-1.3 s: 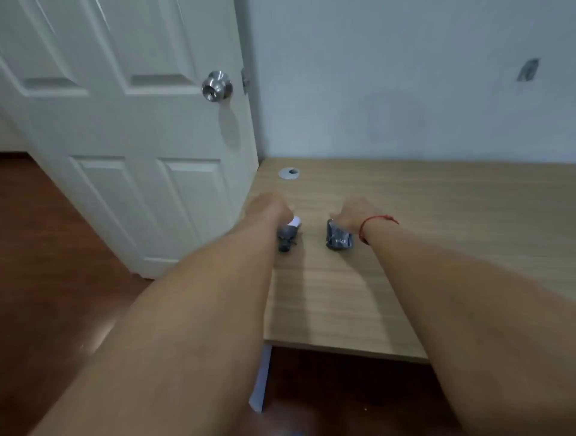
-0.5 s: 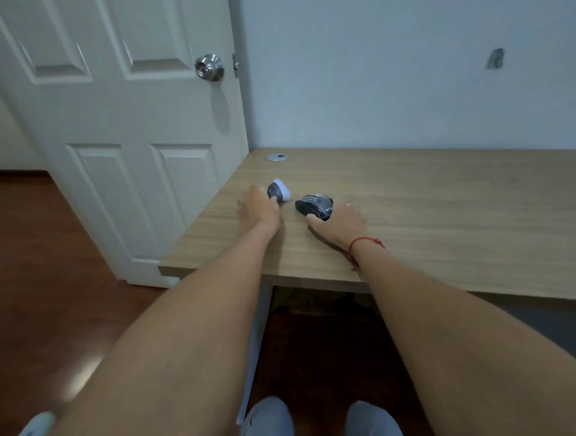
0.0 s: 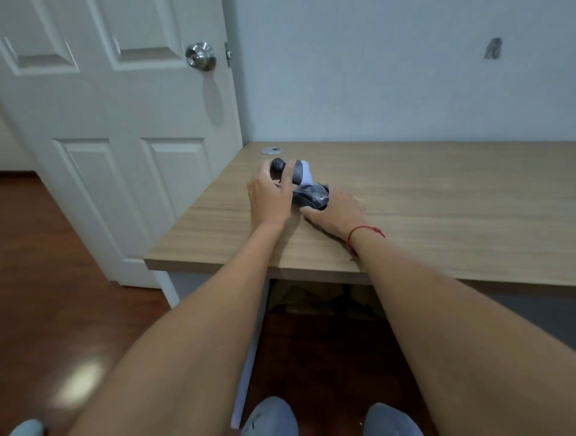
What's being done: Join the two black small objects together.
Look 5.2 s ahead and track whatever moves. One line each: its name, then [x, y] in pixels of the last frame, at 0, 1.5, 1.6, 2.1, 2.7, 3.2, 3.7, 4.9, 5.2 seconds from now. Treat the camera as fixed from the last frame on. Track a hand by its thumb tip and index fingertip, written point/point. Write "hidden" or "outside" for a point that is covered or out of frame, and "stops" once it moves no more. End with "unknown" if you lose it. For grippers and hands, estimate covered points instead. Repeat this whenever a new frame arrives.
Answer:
small black brush with white bristles: [292, 172] [283, 179] [294, 175] [299, 182] [288, 181] [298, 189] [295, 191] [305, 181] [318, 178]
black computer mouse: [311, 196] [316, 195] [319, 196] [320, 196] [316, 197] [322, 192] [321, 194] [325, 191] [333, 191]
left hand: [290, 160]/[285, 170] [279, 162]/[271, 171] [291, 162]/[284, 168] [296, 169]/[291, 175] [285, 169]/[281, 183] [290, 172]/[286, 192] [293, 174]/[287, 188] [305, 167]/[299, 168] [317, 165]/[310, 167]
right hand: [303, 207]/[321, 194] [301, 207]/[321, 188] [301, 208]/[319, 191] [299, 206]/[316, 195] [314, 197]/[316, 199] [317, 189]/[321, 195] [317, 193]/[317, 195] [305, 209]/[317, 184] [307, 208]/[323, 185]

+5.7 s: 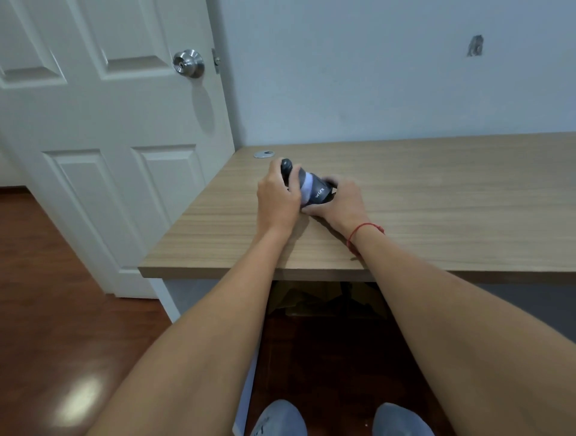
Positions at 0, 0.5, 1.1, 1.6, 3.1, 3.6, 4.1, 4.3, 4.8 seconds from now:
small black brush with white bristles: [297, 180] [291, 181] [282, 183] [285, 182] [294, 186] [278, 179] [278, 176] [276, 182] [284, 170]
left hand: [296, 163]/[290, 164] [289, 167]/[285, 174] [279, 171]/[276, 182] [286, 173]/[283, 182] [293, 175]/[285, 183] [276, 169]/[273, 176] [280, 170]/[278, 181] [274, 172]/[271, 180] [282, 163]/[281, 172]
right hand: [303, 211]/[317, 185] [306, 209]/[317, 180] [303, 207]/[316, 181] [303, 205]/[319, 182] [303, 194]/[314, 202] [303, 200]/[322, 190] [303, 205]/[314, 179] [304, 208]/[312, 180] [307, 209]/[310, 178]

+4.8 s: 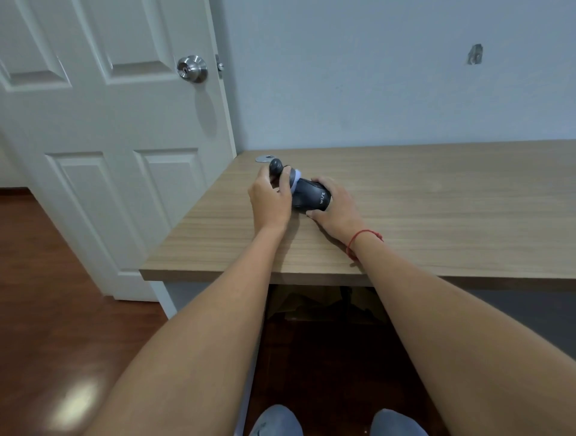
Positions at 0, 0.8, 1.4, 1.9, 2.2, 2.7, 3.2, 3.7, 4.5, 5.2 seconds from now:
small black brush with white bristles: [286, 175] [284, 179] [290, 175] [313, 180] [314, 182] [296, 172] [295, 174] [291, 176] [312, 187] [306, 187]
black computer mouse: [311, 195] [313, 194] [315, 193] [328, 194] [329, 195] [316, 193] [316, 193] [318, 192] [328, 199] [323, 200]
left hand: [284, 168]/[283, 177] [285, 168]/[282, 180] [291, 167]/[288, 173] [315, 174]/[307, 180] [322, 177]/[311, 184] [299, 164]/[296, 174] [299, 169]/[293, 178] [293, 169]/[288, 182] [312, 174]/[303, 189] [307, 177]/[300, 189]
right hand: [308, 214]/[312, 183] [306, 213]/[312, 182] [307, 210]/[311, 186] [312, 206]/[311, 193] [316, 208]/[320, 207] [304, 208]/[308, 190] [304, 206]/[309, 188] [312, 199]/[323, 181] [309, 206]/[324, 210] [299, 208]/[318, 203]

